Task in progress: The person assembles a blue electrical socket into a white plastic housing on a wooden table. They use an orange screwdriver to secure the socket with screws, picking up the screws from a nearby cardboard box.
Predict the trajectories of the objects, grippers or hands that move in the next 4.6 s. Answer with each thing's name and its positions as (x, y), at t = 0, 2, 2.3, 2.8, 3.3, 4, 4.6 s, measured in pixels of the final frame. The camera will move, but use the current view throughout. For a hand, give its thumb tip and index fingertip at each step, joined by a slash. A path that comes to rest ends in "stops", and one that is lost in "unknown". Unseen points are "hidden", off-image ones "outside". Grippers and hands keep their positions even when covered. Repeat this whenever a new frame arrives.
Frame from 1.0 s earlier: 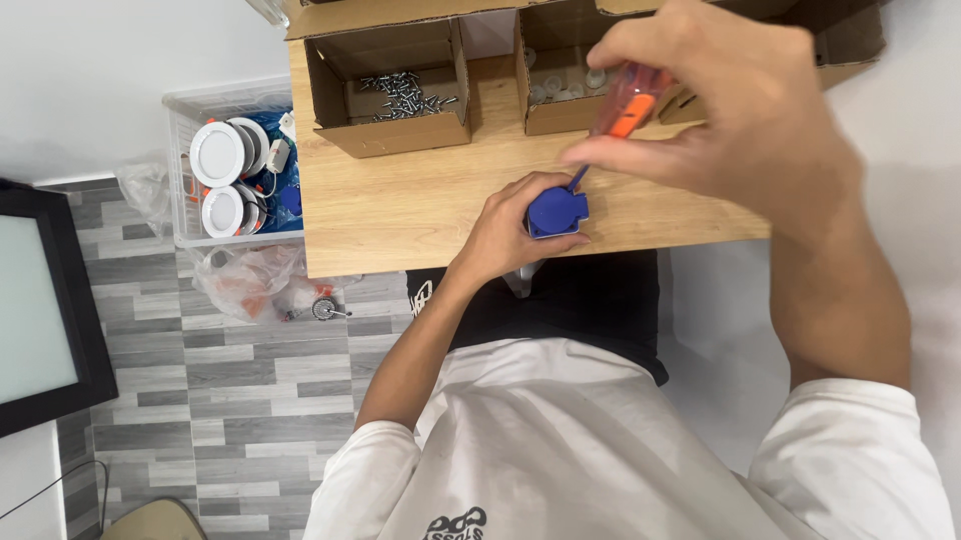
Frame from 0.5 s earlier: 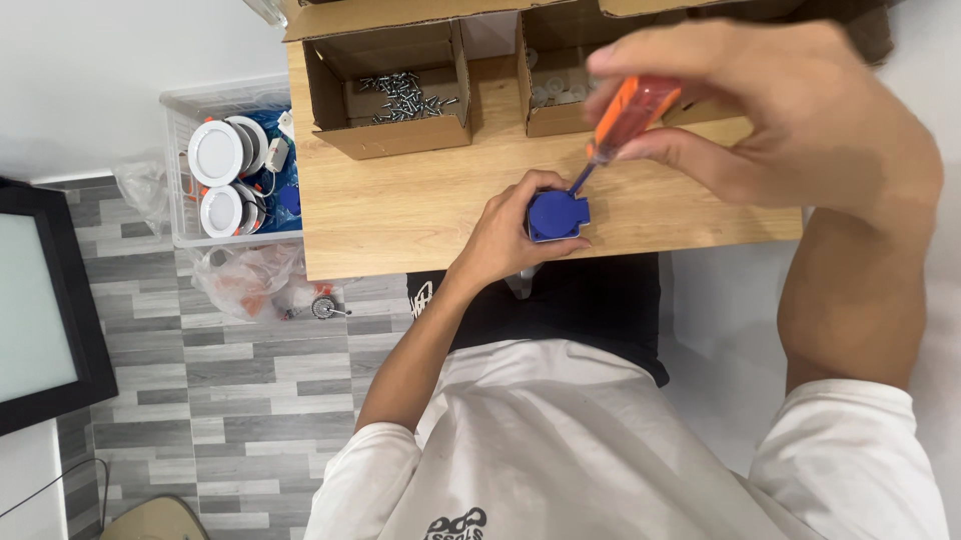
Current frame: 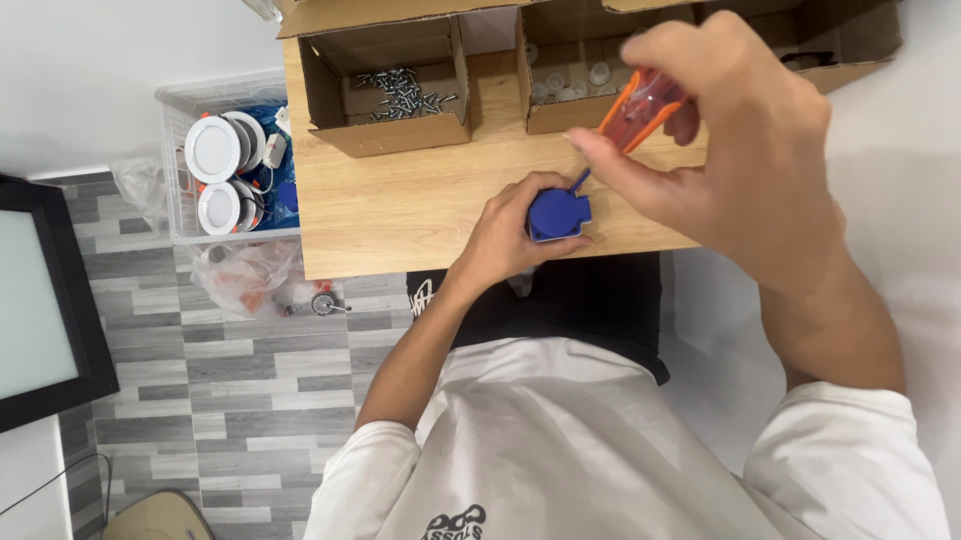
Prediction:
orange-handled screwdriver: (623, 129) (585, 82) (503, 57) (562, 59) (681, 227) (700, 296) (689, 310)
blue socket in white housing: (559, 214) (579, 232) (577, 228) (563, 215) (561, 222) stops
small silver screw: hidden hidden (425, 57) (427, 75) (456, 217) (499, 275) (516, 290)
left hand: (593, 254)/(570, 198) (600, 243)/(592, 205) (600, 241)/(589, 202) (584, 248)/(563, 182) (485, 215)/(456, 177) (523, 274)/(520, 267) (523, 290)/(523, 278)
right hand: (578, 129)/(635, 68) (602, 110)/(616, 63) (504, 83)/(521, 65) (571, 59)/(601, 42) (749, 253)/(845, 233) (758, 317)/(832, 303) (741, 336)/(807, 327)

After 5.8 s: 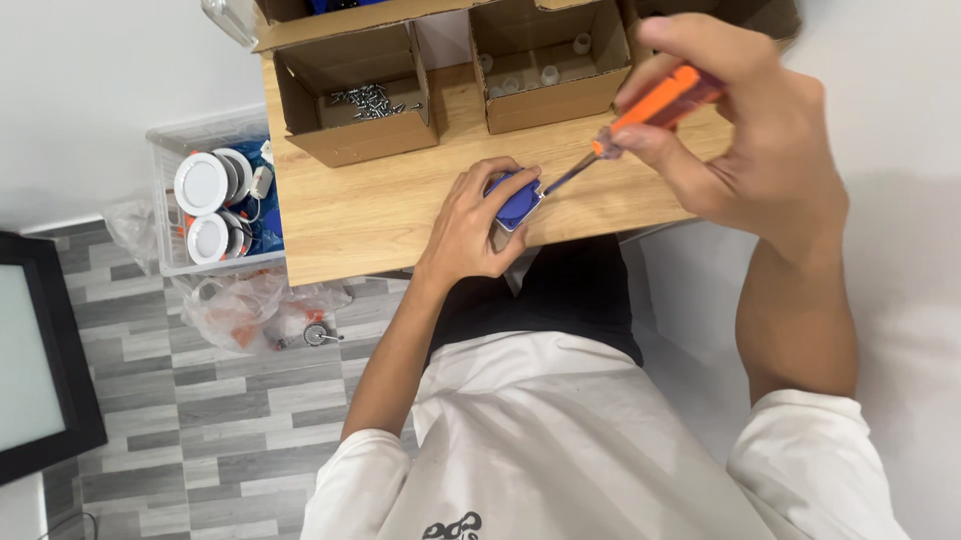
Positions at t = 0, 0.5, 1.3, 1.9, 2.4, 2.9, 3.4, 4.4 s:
orange-handled screwdriver: (628, 127) (576, 118) (564, 106) (566, 97) (563, 92) (555, 104) (566, 113) (557, 104)
left hand: (529, 233)/(538, 181) (538, 233)/(540, 173) (551, 245)/(531, 179) stops
right hand: (622, 125)/(658, 36) (582, 133)/(548, 43) (585, 128)/(510, 62) (490, 134)/(550, 38) (555, 126)/(575, 91) (569, 138)/(518, 54) (535, 134)/(530, 56) (510, 111)/(545, 74)

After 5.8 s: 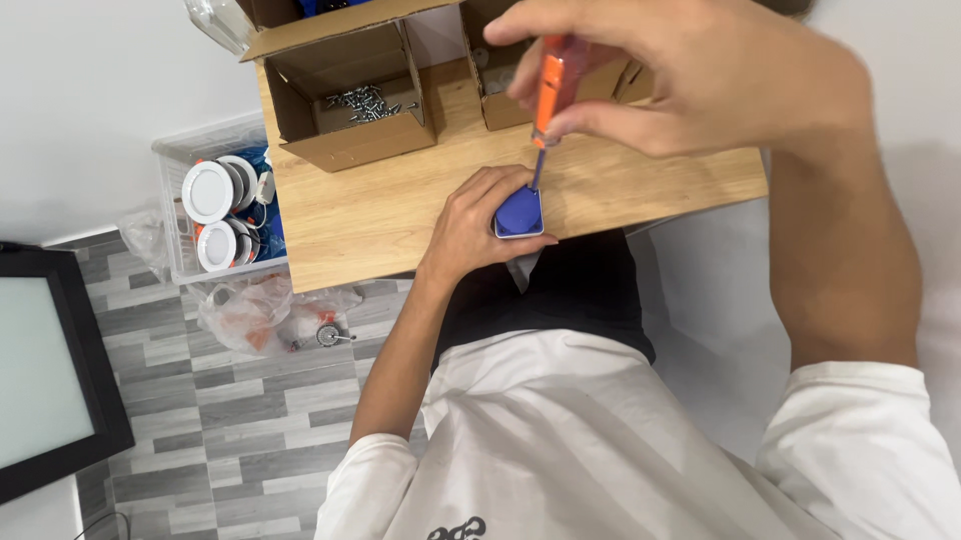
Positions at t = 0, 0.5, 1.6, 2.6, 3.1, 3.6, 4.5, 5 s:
orange-handled screwdriver: (551, 102) (541, 104) (546, 128) (560, 3) (430, 22) (425, 49) hidden hidden
blue socket in white housing: (518, 213) (518, 213) (520, 215) (519, 216) (514, 199) (503, 183) (505, 170) (505, 170)
small silver screw: hidden hidden hidden hidden hidden (370, 64) (427, 21) outside
left hand: (559, 250)/(535, 183) (559, 250)/(534, 186) (561, 250)/(532, 189) (558, 254)/(529, 186) (547, 219)/(524, 177) (544, 207)/(514, 164) (449, 38)/outside outside
right hand: (558, 139)/(496, 42) (508, 86)/(520, 60) (515, 164)/(551, 107) outside (447, 42)/(440, 34) (439, 61)/(426, 34) unknown

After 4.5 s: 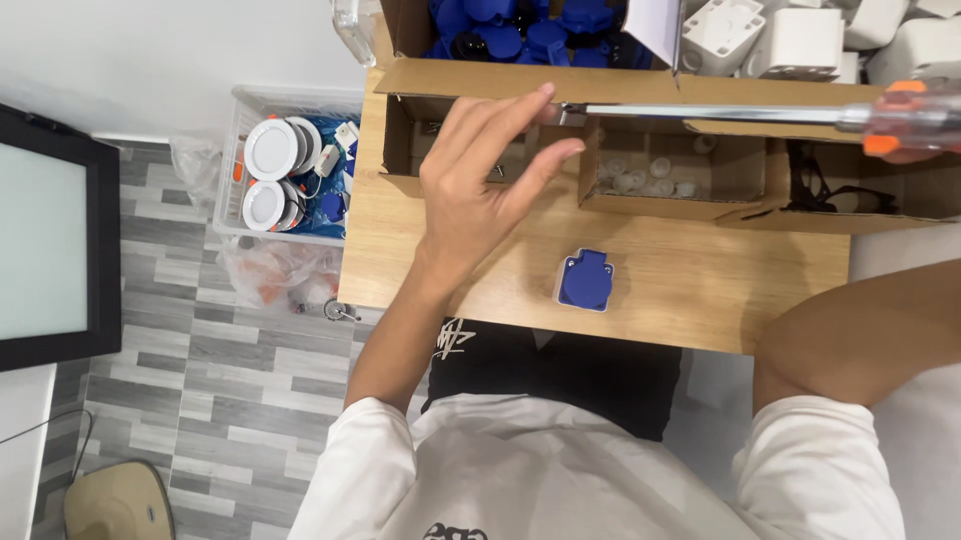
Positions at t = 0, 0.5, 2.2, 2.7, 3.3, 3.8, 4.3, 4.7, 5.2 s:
orange-handled screwdriver: hidden hidden (801, 285) (768, 222) (749, 222) (768, 196) (779, 223) (769, 219) (765, 238)
blue socket in white housing: (584, 280) (584, 280) (594, 276) stops
small silver screw: (607, 268) (607, 268) hidden (577, 284) stops
small silver screw: (562, 114) (639, 33) (632, 279) (651, 242) (659, 246) hidden hidden hidden hidden
left hand: (582, 147)/(552, 98) (675, 50)/(679, 23) (587, 316)/(622, 291) (613, 324)/(622, 258) (609, 316)/(632, 263) stops

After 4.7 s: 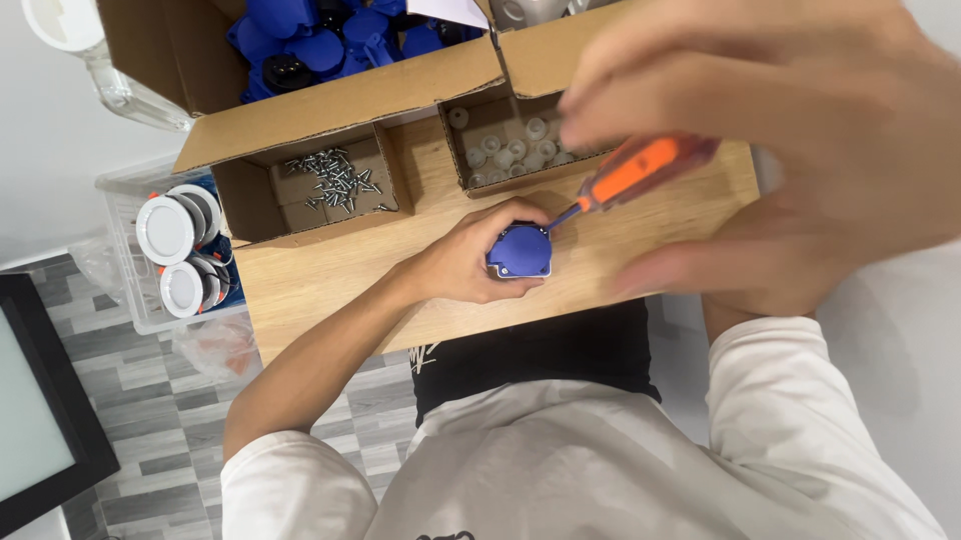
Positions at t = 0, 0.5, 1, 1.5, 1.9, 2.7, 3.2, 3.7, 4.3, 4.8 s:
orange-handled screwdriver: (623, 179) (623, 203) (611, 175) (628, 190) (617, 204) (608, 204) (615, 212) (605, 208) (612, 197) (605, 225)
right hand: (581, 266)/(612, 147) (633, 209)/(618, 183) (643, 251)/(643, 194) (580, 239)/(653, 173) (691, 236)/(611, 174) (575, 278)/(583, 188) (638, 255)/(620, 191) (646, 283)/(590, 178) (576, 234)/(651, 184) (684, 221)/(613, 227)

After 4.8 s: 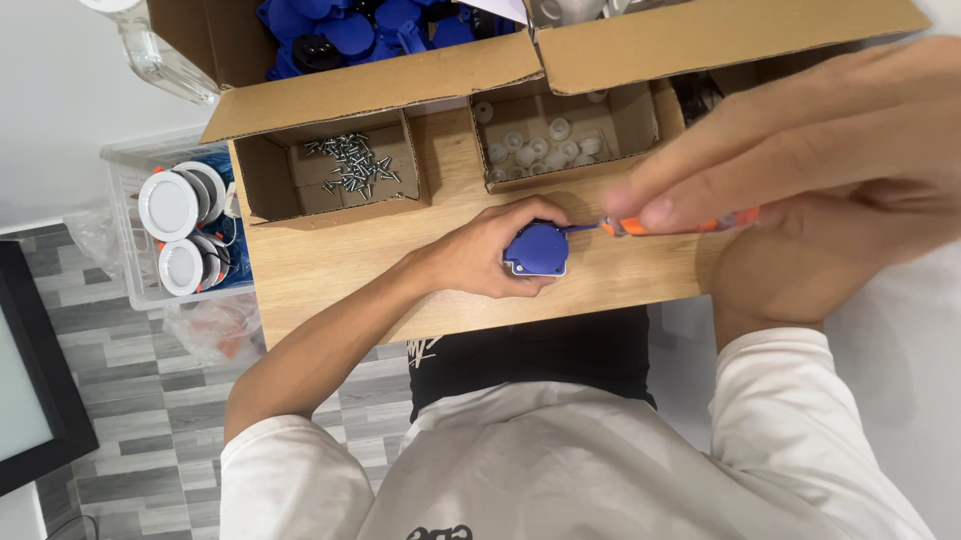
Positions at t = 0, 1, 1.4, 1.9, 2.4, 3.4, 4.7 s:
orange-handled screwdriver: (646, 224) (666, 214) (650, 199) (659, 240) (580, 144) (408, 159) (475, 121)
blue socket in white housing: (536, 249) (538, 250) (537, 250) (539, 249) (549, 255) (554, 256) (525, 272)
small silver screw: (520, 268) (521, 267) (519, 268) (522, 268) (533, 273) (536, 272) (516, 293)
left hand: (556, 290)/(567, 234) (557, 290)/(569, 233) (556, 292)/(567, 233) (556, 291)/(567, 233) (566, 285)/(581, 241) (571, 277)/(581, 237) unknown
right hand: (725, 225)/(654, 226) (771, 209)/(677, 273) (684, 200)/(620, 201) (684, 292)/(655, 239) (671, 132)/(601, 110) (454, 182)/(432, 191) (533, 140)/(551, 157)

